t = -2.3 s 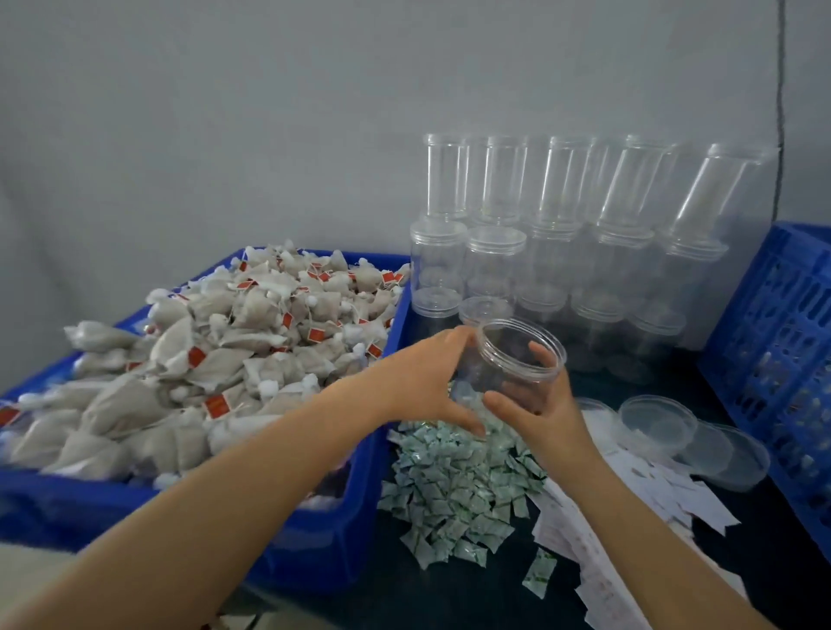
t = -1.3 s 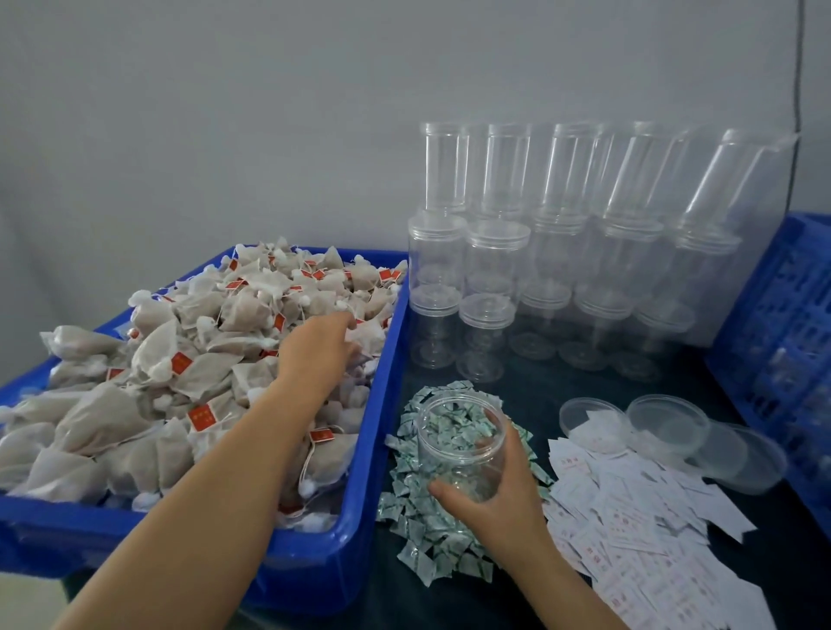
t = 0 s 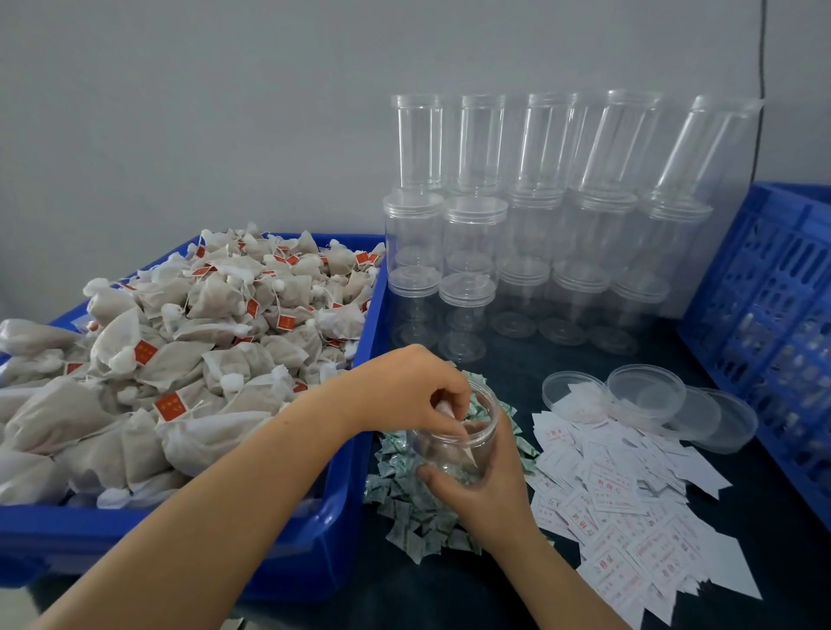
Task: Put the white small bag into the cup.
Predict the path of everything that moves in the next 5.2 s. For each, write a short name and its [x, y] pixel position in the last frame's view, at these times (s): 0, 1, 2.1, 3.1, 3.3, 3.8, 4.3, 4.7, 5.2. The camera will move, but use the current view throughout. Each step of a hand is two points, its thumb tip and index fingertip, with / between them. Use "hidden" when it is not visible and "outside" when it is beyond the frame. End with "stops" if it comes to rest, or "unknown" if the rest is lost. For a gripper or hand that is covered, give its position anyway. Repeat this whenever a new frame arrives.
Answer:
white tea bag: [448, 422] [453, 470] [454, 473] hidden hidden hidden hidden hidden hidden
white tea bag: [340, 322] [348, 316] [337, 300] [464, 385] [465, 395] [462, 427] [458, 440] stops
left hand: [465, 426]/[460, 418] [348, 341]/[355, 304] [337, 290]/[323, 264] [478, 373]/[478, 349] [482, 388]/[482, 366] [492, 405]/[488, 373] [392, 310]/[394, 307] [325, 349]/[302, 322] [318, 341]/[309, 323]

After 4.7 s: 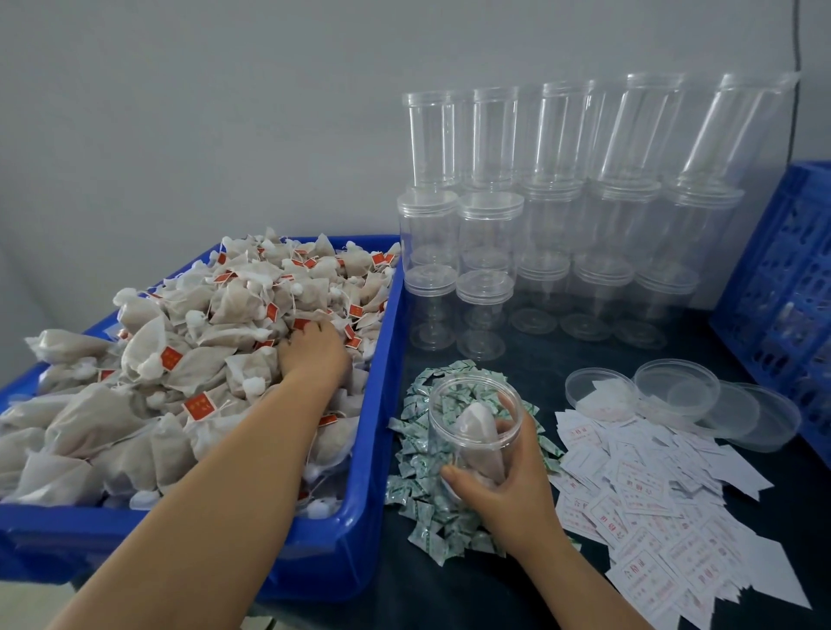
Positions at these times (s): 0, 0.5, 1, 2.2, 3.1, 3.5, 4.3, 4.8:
white tea bag: [478, 440] [479, 440] [479, 439] [485, 460] [483, 464] stops
white tea bag: hidden [336, 332] [342, 302] [483, 407] [484, 429] stops
left hand: [343, 351]/[320, 324] [336, 343]/[327, 325] [356, 299]/[338, 291] [468, 401]/[492, 383] [453, 379]/[504, 373] [348, 337]/[362, 323] [290, 351]/[298, 343] [335, 305]/[331, 309]

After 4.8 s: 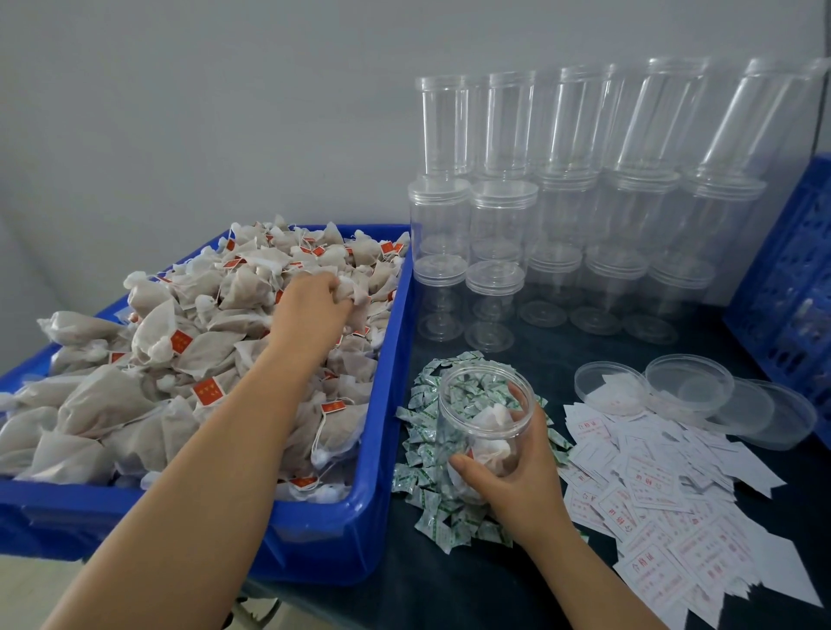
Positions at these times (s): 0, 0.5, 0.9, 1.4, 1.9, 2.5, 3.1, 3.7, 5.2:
white tea bag: [340, 288] [375, 259] [436, 301] [472, 364] [476, 394] [464, 432] [464, 432] [464, 432] hidden
left hand: [344, 293]/[340, 296] [380, 248]/[381, 249] [435, 293]/[446, 276] [482, 360]/[493, 343] [462, 378]/[492, 376] [421, 322]/[440, 320] [356, 353]/[345, 348] [350, 333]/[348, 336] [503, 344]/[507, 322]

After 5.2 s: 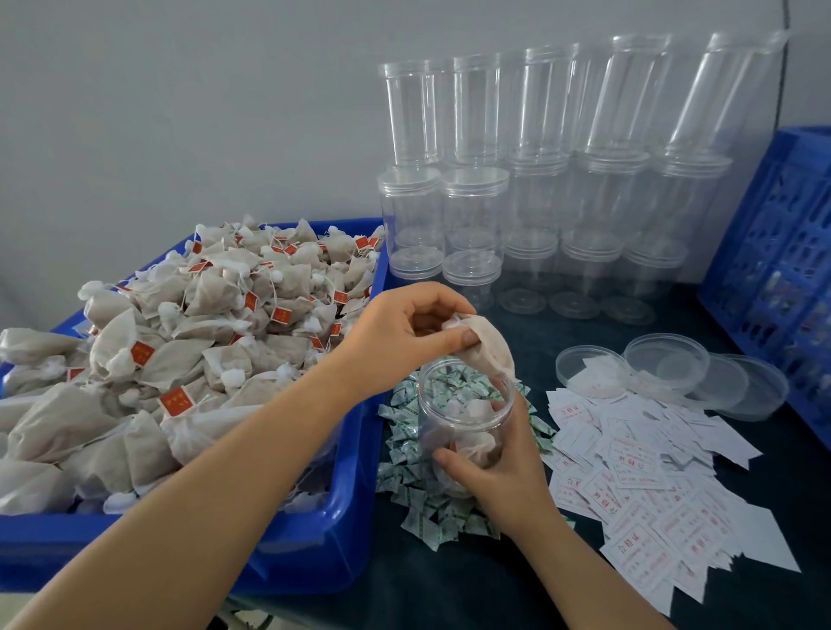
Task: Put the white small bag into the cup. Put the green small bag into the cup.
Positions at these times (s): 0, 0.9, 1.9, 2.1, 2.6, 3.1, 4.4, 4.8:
clear plastic cup: [464, 421] [463, 421] [465, 422] [465, 421] [462, 420] [463, 419] [466, 424] [504, 422]
white tea bag: [484, 347] [493, 341] [471, 407] [467, 414] [449, 434] [448, 427] hidden hidden
small green sachet: hidden hidden hidden hidden hidden hidden [475, 386] [503, 407]
left hand: [476, 335]/[480, 312] [487, 330]/[488, 308] [474, 392]/[466, 405] [484, 385]/[447, 413] [428, 274]/[436, 301] [439, 383]/[440, 381] [470, 396]/[465, 398] [495, 318]/[492, 335]
right hand: [430, 458]/[478, 369] [426, 456]/[471, 370] [427, 459]/[481, 371] [427, 455]/[478, 369] [423, 459]/[478, 370] [423, 462]/[477, 369] [428, 469]/[472, 365] [469, 467]/[515, 367]

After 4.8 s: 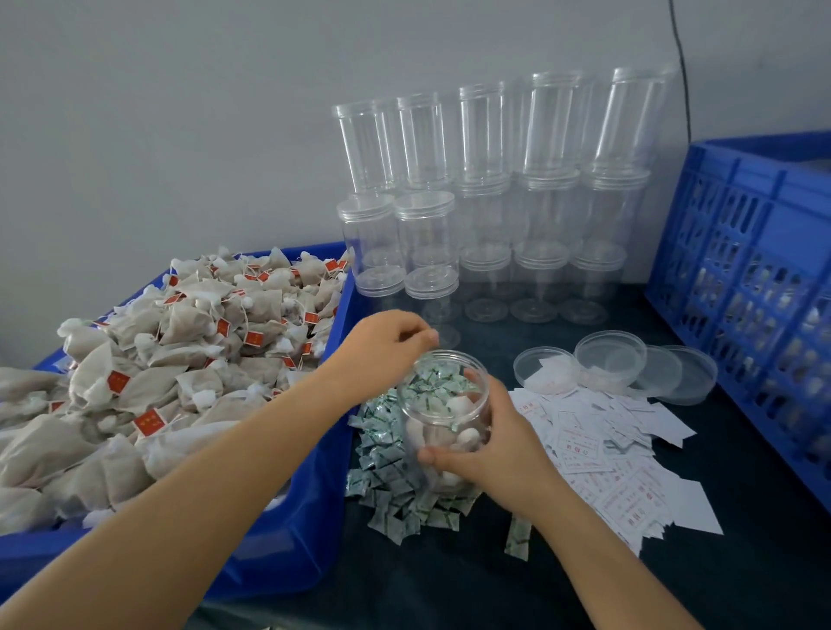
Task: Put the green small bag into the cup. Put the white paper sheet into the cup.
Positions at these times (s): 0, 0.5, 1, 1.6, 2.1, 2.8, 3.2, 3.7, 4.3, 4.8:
clear plastic cup: [445, 418] [645, 428] [660, 439] [667, 444] [667, 446] [663, 445] [663, 446] [657, 445] [657, 442] [651, 440]
small green sachet: [444, 405] [645, 420] [660, 432] [667, 433] [667, 434] [662, 435] [661, 435] hidden hidden hidden
white paper slip with red print: hidden hidden hidden [522, 414] [519, 423] [509, 425] [507, 385] [675, 379] [651, 416] [648, 431]
left hand: [438, 328]/[439, 343] [548, 434]/[529, 420] [537, 434]/[517, 419] [526, 420]/[518, 408] [534, 427]/[517, 414] [496, 418]/[496, 414] [496, 377]/[495, 380] [666, 361]/[675, 358] [648, 381]/[641, 389] [692, 504]/[602, 367]
right hand: [415, 460]/[455, 370] [624, 475]/[656, 376] [642, 480]/[672, 381] [644, 472]/[679, 389] [642, 470]/[679, 392] [637, 465]/[669, 390] [641, 467]/[678, 389] [625, 469]/[665, 391] [620, 472]/[662, 381] [620, 471]/[664, 388]

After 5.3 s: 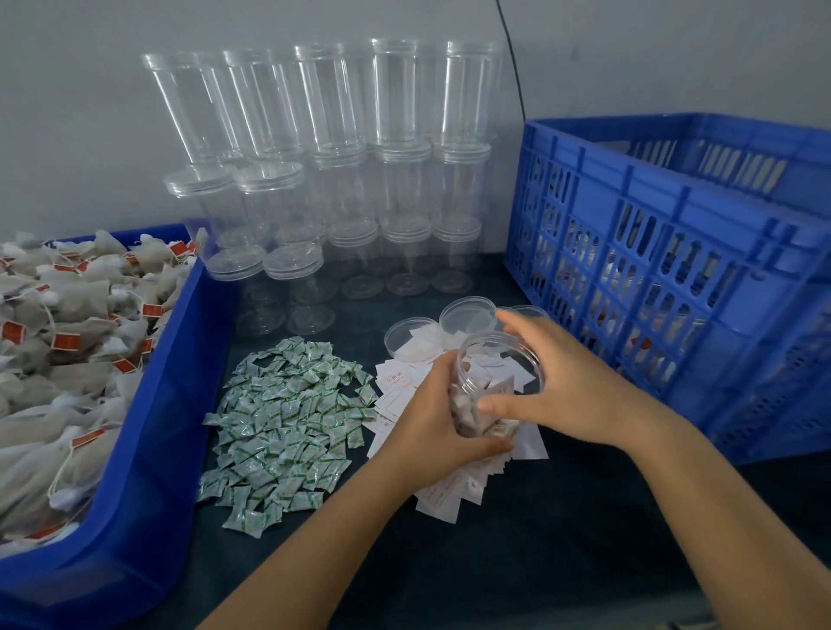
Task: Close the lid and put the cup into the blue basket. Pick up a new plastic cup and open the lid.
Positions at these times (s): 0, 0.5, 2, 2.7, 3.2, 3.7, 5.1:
clear plastic cup: [493, 390] [533, 304] hidden hidden hidden hidden hidden
white paper slip with red print: [493, 394] [524, 316] hidden hidden hidden hidden hidden
clear plastic cup with lid: [282, 213] [282, 213] [282, 213] [282, 213] [282, 213] [319, 231] [353, 351]
left hand: [516, 441]/[488, 348] [553, 372]/[525, 273] [570, 340]/[569, 313] [396, 297]/[397, 276] [284, 308]/[288, 293] [284, 303]/[268, 255] [315, 375]/[338, 321]
right hand: [471, 413]/[488, 301] [521, 315]/[485, 249] unknown

